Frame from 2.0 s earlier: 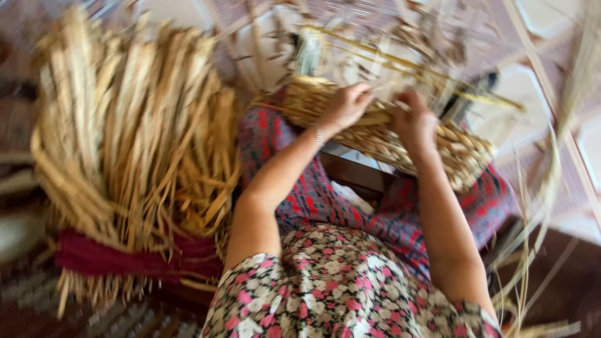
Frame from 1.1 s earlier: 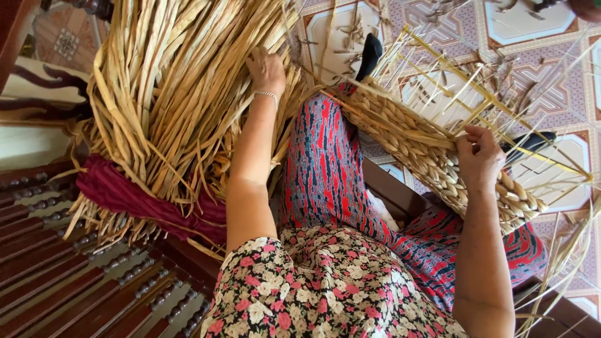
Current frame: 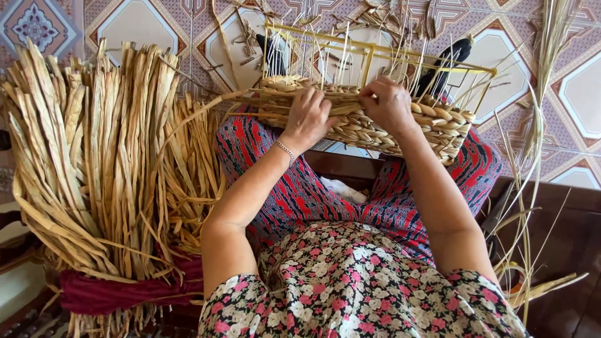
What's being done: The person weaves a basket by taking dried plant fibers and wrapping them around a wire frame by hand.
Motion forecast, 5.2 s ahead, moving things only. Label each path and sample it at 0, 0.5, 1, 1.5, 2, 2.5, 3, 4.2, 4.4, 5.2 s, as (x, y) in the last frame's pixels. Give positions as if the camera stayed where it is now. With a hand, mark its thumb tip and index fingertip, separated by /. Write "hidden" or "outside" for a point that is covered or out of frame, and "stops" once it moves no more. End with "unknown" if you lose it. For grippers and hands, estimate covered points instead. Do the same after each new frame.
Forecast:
dried plant fiber strand: (246, 93) (247, 97) (276, 78) (294, 63) (271, 108) (282, 109) (260, 99) (251, 94) (252, 94) (270, 95)
left hand: (338, 120)/(327, 105) (315, 88)/(307, 90) (336, 92)/(343, 88) (326, 82)/(339, 95) (313, 78)/(327, 78) (298, 101)/(291, 100) (308, 103)/(311, 101) (325, 97)/(325, 70) (300, 87)/(306, 86) (289, 80)/(274, 84)
right hand: (364, 96)/(365, 95) (362, 92)/(355, 90) (362, 93)/(364, 89) (359, 91)/(361, 88) (351, 95)/(352, 96) (357, 83)/(367, 73) (353, 95)/(348, 86) (347, 92)/(347, 92) (343, 95)/(345, 97) (471, 112)/(505, 95)

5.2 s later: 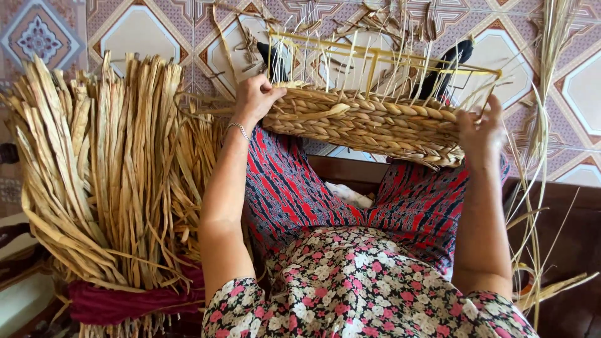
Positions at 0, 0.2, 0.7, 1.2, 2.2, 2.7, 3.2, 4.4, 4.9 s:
woven basket on yellow wire frame: (371, 103) (376, 104) (380, 98) (376, 96) (386, 88) (384, 91) stops
dried plant fiber strand: (268, 105) (278, 112) (291, 123) (293, 118) (287, 106) (300, 91) (309, 82) (324, 109) (289, 116)
left hand: (285, 90)/(271, 95) (284, 91)/(272, 97) (298, 107)/(285, 110) (305, 105)/(294, 106) (327, 113)/(330, 110) (352, 110)/(355, 103) (351, 86)/(351, 78) (311, 106)/(308, 105) (227, 126)/(223, 130)
right hand: (468, 112)/(501, 94) (467, 106)/(499, 92) (470, 78)/(502, 61) (459, 81)/(481, 65) (359, 116)/(360, 95) (367, 97)/(366, 94) (364, 97)/(363, 93) (355, 96)/(356, 97) (361, 86)/(366, 82)

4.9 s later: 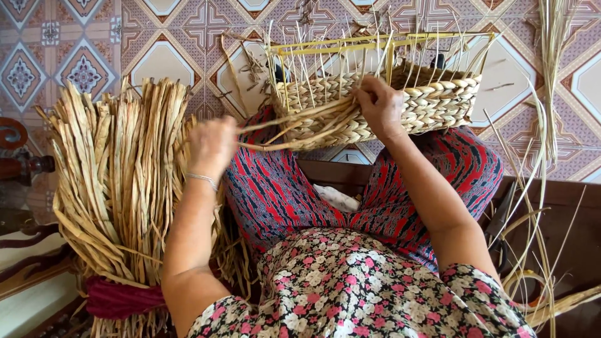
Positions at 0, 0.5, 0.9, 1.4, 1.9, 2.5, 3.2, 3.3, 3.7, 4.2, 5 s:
dried plant fiber strand: (286, 119) (273, 113) (281, 116) (295, 114) (301, 62) (300, 99) (293, 111) (293, 114) (293, 108) (302, 64) (310, 108)
left hand: (227, 131)/(224, 135) (227, 121)/(226, 113) (167, 156)/(155, 118) (315, 122)/(314, 117) (337, 96)/(336, 92) (334, 121)/(336, 105) (335, 131)/(319, 108) (337, 136)/(326, 119) (312, 101)/(314, 96) (324, 87)/(325, 93) (308, 108)/(304, 87)
right hand: (356, 87)/(361, 83) (353, 89)/(350, 92) (355, 93)/(349, 91) (355, 98)/(345, 89) (352, 98)/(352, 93) (345, 95)/(342, 94) (333, 85)/(341, 78) (327, 92)/(334, 87) (333, 108)/(329, 100) (341, 99)/(342, 99) (331, 102)/(329, 98)

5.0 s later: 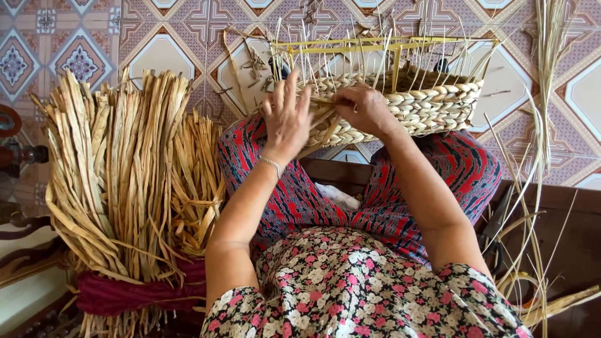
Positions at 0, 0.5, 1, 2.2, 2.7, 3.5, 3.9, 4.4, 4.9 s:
dried plant fiber strand: (315, 108) (313, 112) (297, 111) (296, 105) (303, 114) (280, 123) (294, 113) (273, 106) (295, 79)
left hand: (312, 108)/(310, 86) (301, 114)/(295, 108) (311, 116)/(307, 117) (312, 109)/(318, 104) (295, 121)/(289, 101) (303, 122)/(304, 117) (294, 114)/(292, 114) (240, 78)/(241, 83) (303, 98)/(305, 95)
right hand: (336, 103)/(335, 99) (335, 92)/(338, 89) (331, 103)/(324, 98) (329, 94)/(326, 90) (323, 101)/(323, 100) (317, 91)/(319, 86) (316, 115)/(310, 105) (317, 100)/(317, 98) (323, 100)/(322, 98)

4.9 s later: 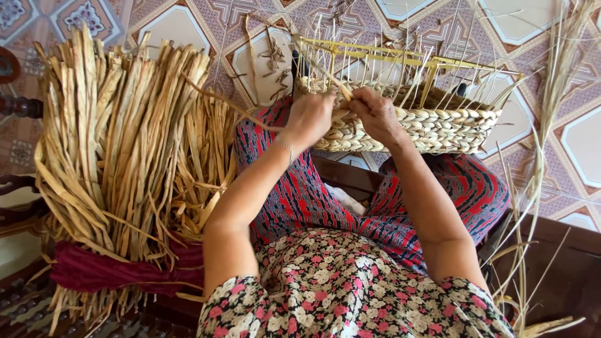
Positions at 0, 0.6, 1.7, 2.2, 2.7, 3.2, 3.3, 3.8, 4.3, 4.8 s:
woven basket on yellow wire frame: (400, 101) (399, 105) (387, 109) (391, 104) (400, 98) (402, 96) (403, 98) (404, 98) (398, 99) (401, 102)
dried plant fiber strand: (329, 77) (323, 102) (321, 113) (326, 113) (334, 128) (333, 128) (334, 128) (335, 125) hidden hidden
dried plant fiber strand: hidden hidden hidden (210, 95) (254, 106) (255, 99) (255, 99) (273, 98) (254, 96) (268, 121)
left hand: (333, 98)/(335, 95) (336, 121)/(338, 113) (170, 90)/(165, 85) (227, 74)/(220, 60) (313, 102)/(313, 97) (341, 105)/(332, 100) (343, 107)/(340, 100) (337, 131)/(327, 114) (320, 96)/(313, 96) (322, 106)/(322, 104)
right hand: (353, 103)/(351, 100) (344, 105)/(344, 98) (355, 105)/(354, 100) (354, 104)/(353, 99) (353, 106)/(356, 100) (348, 114)/(354, 109) (348, 114)/(354, 110) (348, 91)/(354, 74) (332, 110)/(332, 102) (342, 92)/(350, 84)

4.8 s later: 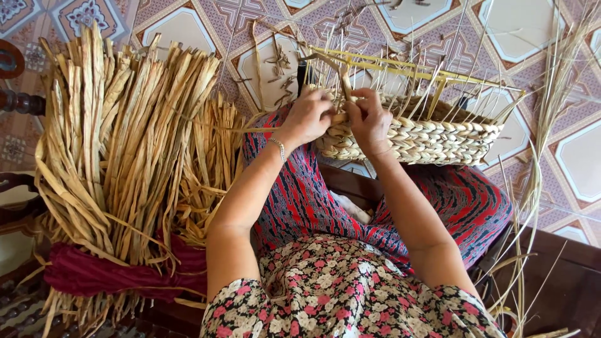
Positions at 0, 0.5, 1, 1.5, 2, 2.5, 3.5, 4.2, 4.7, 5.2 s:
woven basket on yellow wire frame: (406, 113) (404, 114) (400, 111) (402, 112) (401, 112) (399, 112) (388, 113) (380, 117) stops
dried plant fiber strand: (272, 127) (271, 121) (259, 117) (263, 121) (259, 118) (254, 93) (375, 78) (373, 109) (411, 67) (382, 82)
left hand: (326, 114)/(327, 111) (333, 102)/(345, 84) (291, 87)/(296, 89) (228, 77)/(255, 81) (334, 131)/(317, 137) (311, 91)/(313, 98) (335, 123)/(322, 110) (329, 143)/(300, 136) (419, 139)/(420, 135) (427, 124)/(427, 120)
right hand: (348, 101)/(357, 93) (341, 110)/(343, 111) (341, 101)/(342, 99) (341, 101)/(344, 93) (339, 103)/(345, 88) (338, 106)/(338, 104) (460, 132)/(462, 123) (439, 138)/(438, 136) (445, 135)/(448, 132) (441, 137)/(445, 132)

